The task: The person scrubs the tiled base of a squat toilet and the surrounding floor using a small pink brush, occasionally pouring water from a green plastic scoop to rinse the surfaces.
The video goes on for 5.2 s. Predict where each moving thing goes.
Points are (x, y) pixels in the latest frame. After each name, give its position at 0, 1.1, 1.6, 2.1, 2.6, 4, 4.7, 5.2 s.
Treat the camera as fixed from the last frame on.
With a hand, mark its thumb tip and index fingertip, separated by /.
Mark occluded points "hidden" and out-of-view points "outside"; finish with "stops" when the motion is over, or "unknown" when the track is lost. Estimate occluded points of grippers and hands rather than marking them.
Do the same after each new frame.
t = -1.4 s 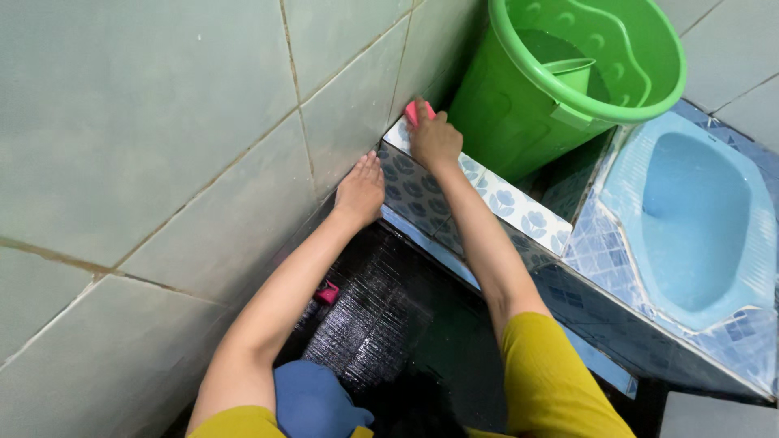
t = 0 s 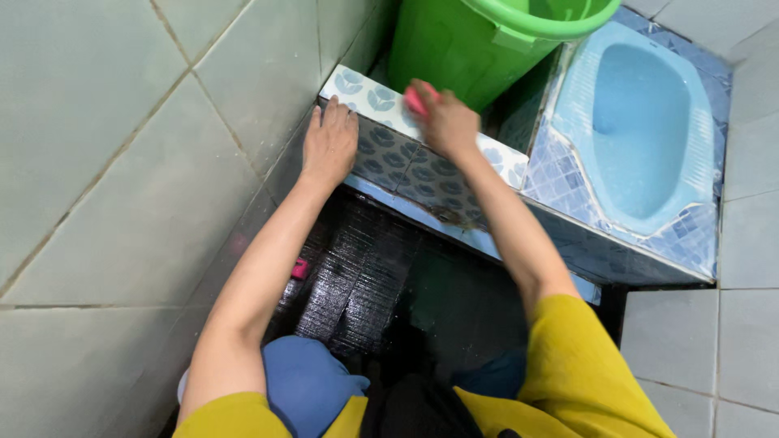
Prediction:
small pink scrub brush: (421, 102) (375, 116) (346, 159) (335, 137) (387, 133) (372, 189) (337, 175) (426, 221)
left hand: (345, 140)/(349, 111) (322, 130)/(326, 120) (311, 142)/(307, 100) (305, 136)/(304, 95) (313, 133)/(316, 95) (320, 121)/(336, 92) stops
right hand: (413, 113)/(417, 83) (366, 132)/(352, 103) (344, 166)/(325, 147) (332, 151)/(327, 137) (382, 144)/(366, 126) (365, 198)/(360, 177) (328, 182)/(334, 172) (415, 227)/(425, 211)

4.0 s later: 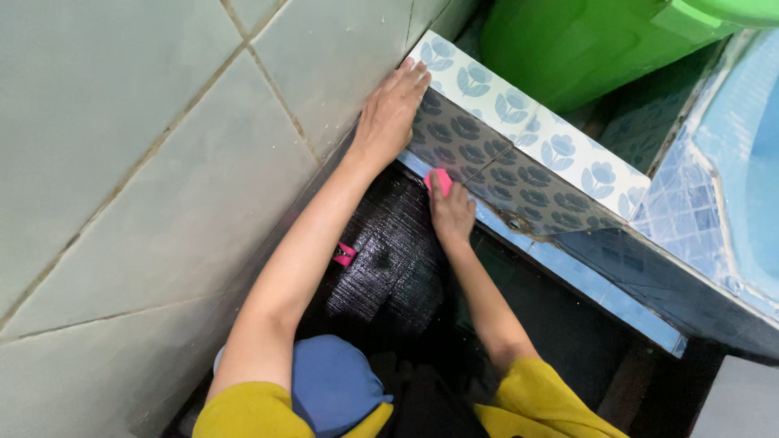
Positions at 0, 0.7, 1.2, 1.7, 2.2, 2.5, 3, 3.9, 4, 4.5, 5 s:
small pink scrub brush: (439, 184) (403, 160) (493, 229) (535, 264) (576, 269) (556, 269) (543, 269) (654, 342) (607, 309) (652, 348) (672, 223)
left hand: (400, 106)/(425, 73) (402, 106)/(424, 73) (397, 108)/(424, 75) (449, 141)/(481, 117) (550, 202)/(591, 179) (585, 231)/(628, 180) (582, 229)/(628, 170) (574, 230)/(626, 173) (580, 232)/(632, 173) (587, 240)/(623, 185) (618, 231)/(628, 199)
right hand: (430, 192)/(429, 168) (392, 167)/(401, 156) (479, 233)/(495, 217) (525, 265)/(539, 250) (568, 283)/(578, 265) (550, 279)/(557, 278) (540, 285)/(555, 272) (639, 334)/(668, 336) (593, 309)/(613, 304) (641, 347)/(662, 343) (652, 231)/(684, 210)

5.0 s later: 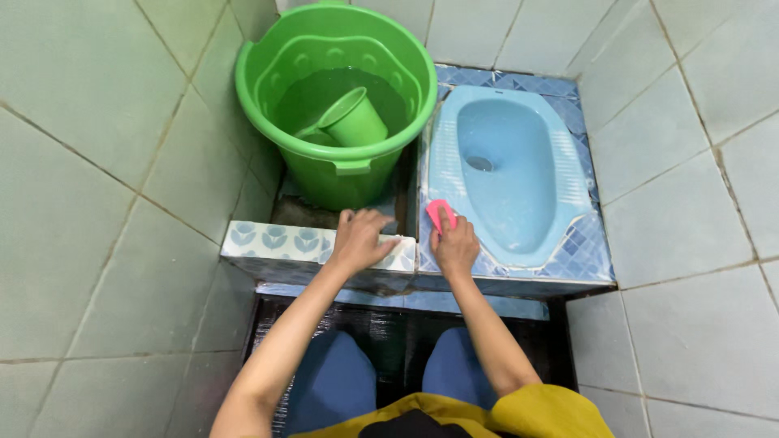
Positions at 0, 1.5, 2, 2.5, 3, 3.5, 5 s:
small pink scrub brush: (441, 217) (443, 178) (444, 176) (429, 189) (423, 191) (364, 202) (493, 232)
green plastic water scoop: (353, 119) (345, 98) outside (355, 133) (290, 256) (268, 316) (340, 314)
left hand: (396, 251)/(389, 225) (363, 118)/(346, 107) (353, 18)/(349, 29) (352, 175)/(338, 187) (299, 315)/(285, 323) (273, 376)/(263, 368) (326, 332)/(330, 346)
right hand: (436, 228)/(439, 205) (438, 194)/(443, 167) (441, 192)/(444, 167) (433, 175)/(425, 179) (408, 197)/(420, 175) (358, 217)/(359, 191) (483, 250)/(482, 222)

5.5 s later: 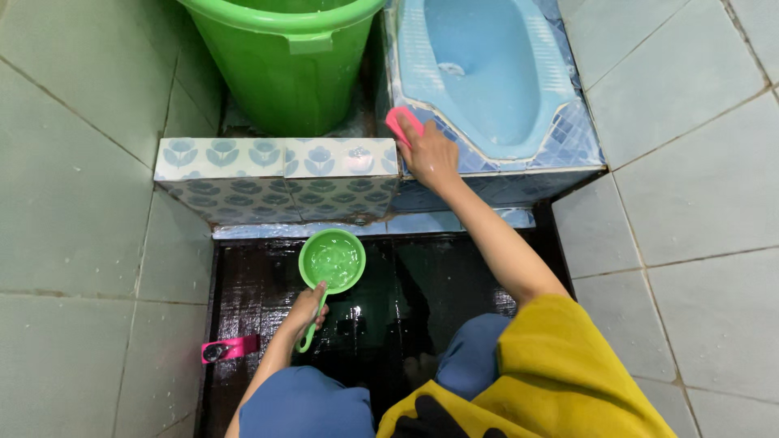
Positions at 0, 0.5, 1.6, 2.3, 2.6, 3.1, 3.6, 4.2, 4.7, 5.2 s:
small pink scrub brush: (405, 127) (480, 173) (536, 180) (554, 175) (448, 182) (458, 185) (413, 165) (395, 149) (256, 143) (227, 131)
green plastic water scoop: (332, 262) (334, 262) (331, 264) (329, 264) (329, 265) (327, 267) (324, 273) (322, 273) (310, 277) (288, 276)
left hand: (324, 282)/(326, 295) (329, 281)/(331, 296) (325, 284)/(327, 295) (321, 284)/(323, 296) (322, 284)/(323, 300) (318, 286)/(319, 302) (314, 292)/(315, 306) (311, 293)/(314, 309) (308, 302)/(309, 311) (294, 303)/(295, 310)
right hand: (400, 146)/(402, 116) (469, 188)/(482, 159) (518, 182)/(558, 176) (536, 176)/(577, 170) (431, 195)/(456, 169) (446, 198)/(463, 170) (404, 176)/(413, 145) (397, 167)/(396, 133) (261, 159)/(239, 136) (232, 150)/(210, 121)

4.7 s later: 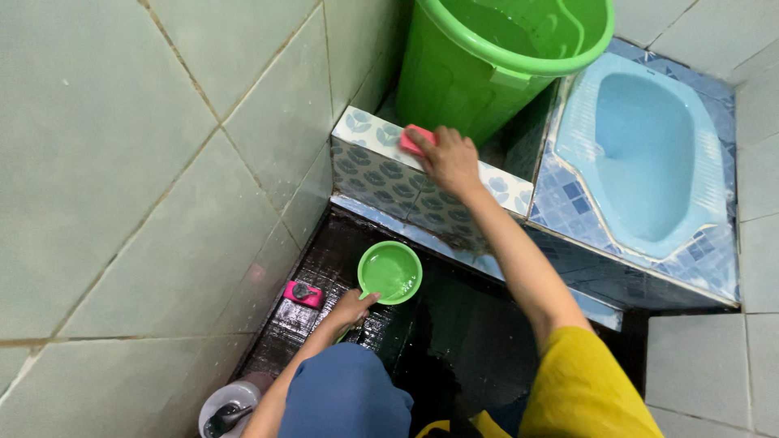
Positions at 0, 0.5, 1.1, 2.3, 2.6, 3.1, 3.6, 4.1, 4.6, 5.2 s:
small pink scrub brush: (419, 142) (403, 124) (350, 117) (410, 184) (361, 151) (354, 152) (354, 203) (334, 191) (345, 200) (402, 231)
green plastic water scoop: (389, 273) (377, 263) (378, 269) (375, 269) (376, 277) (372, 279) (370, 279) (363, 284) stops
left hand: (379, 294)/(374, 302) (369, 288)/(365, 295) (366, 296)/(364, 299) (364, 293)/(357, 303) (361, 303)/(355, 311) (357, 309)/(350, 315) (355, 312)/(352, 316) (353, 313)/(347, 318) (355, 315)/(352, 319) (364, 306)/(362, 312)
right hand: (416, 156)/(409, 131) (398, 140)/(395, 111) (350, 125)/(345, 97) (410, 195)/(392, 180) (364, 163)/(345, 145) (351, 167)/(330, 151) (354, 217)/(349, 196) (332, 206)/(329, 185) (352, 210)/(344, 191) (395, 244)/(401, 222)

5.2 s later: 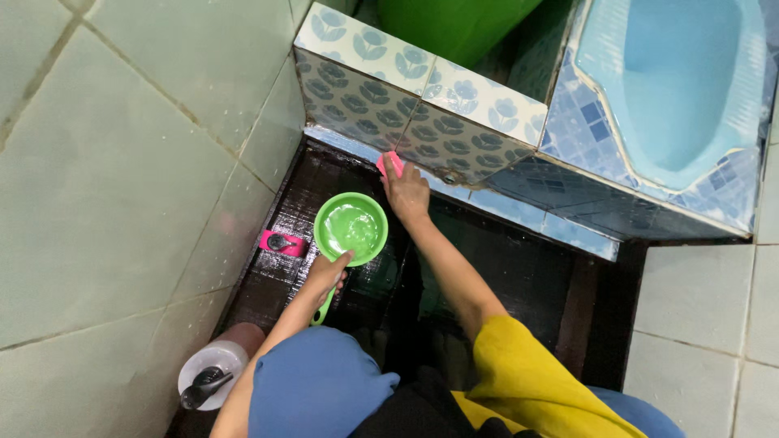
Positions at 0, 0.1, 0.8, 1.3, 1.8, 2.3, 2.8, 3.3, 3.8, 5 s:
small pink scrub brush: (391, 167) (418, 176) (485, 226) (464, 196) (591, 230) (601, 237) (607, 237) (598, 240) (604, 242) (559, 221)
green plastic water scoop: (351, 230) (350, 228) (374, 219) stops
left hand: (353, 252)/(352, 258) (354, 252)/(351, 259) (377, 206)/(366, 192) (475, 210)/(471, 202) (434, 238)/(414, 172) (436, 258)/(427, 186) (440, 250)/(429, 186) (443, 253)/(432, 188) (445, 255)/(434, 189) (397, 267)/(402, 196)
right hand: (384, 181)/(389, 156) (410, 190)/(416, 168) (484, 210)/(490, 202) (470, 196)/(464, 192) (569, 227)/(593, 225) (582, 233)/(607, 225) (588, 232)/(613, 226) (583, 237)/(612, 234) (582, 235)/(611, 233) (541, 221)/(567, 214)

